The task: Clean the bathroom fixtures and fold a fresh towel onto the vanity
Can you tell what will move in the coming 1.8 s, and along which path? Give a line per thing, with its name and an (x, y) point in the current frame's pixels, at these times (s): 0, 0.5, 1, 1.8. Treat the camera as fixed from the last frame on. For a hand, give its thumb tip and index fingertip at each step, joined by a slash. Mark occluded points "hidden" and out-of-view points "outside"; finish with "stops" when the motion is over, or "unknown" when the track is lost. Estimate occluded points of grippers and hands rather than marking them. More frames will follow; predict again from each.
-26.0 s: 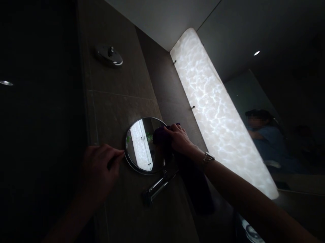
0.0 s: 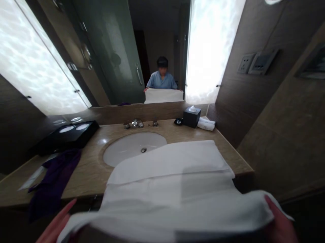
large white towel: (170, 189) (162, 171) (170, 164) (173, 167)
right hand: (257, 202)/(255, 195) (213, 158)/(217, 158) (217, 152)/(219, 152) (176, 162)/(172, 155)

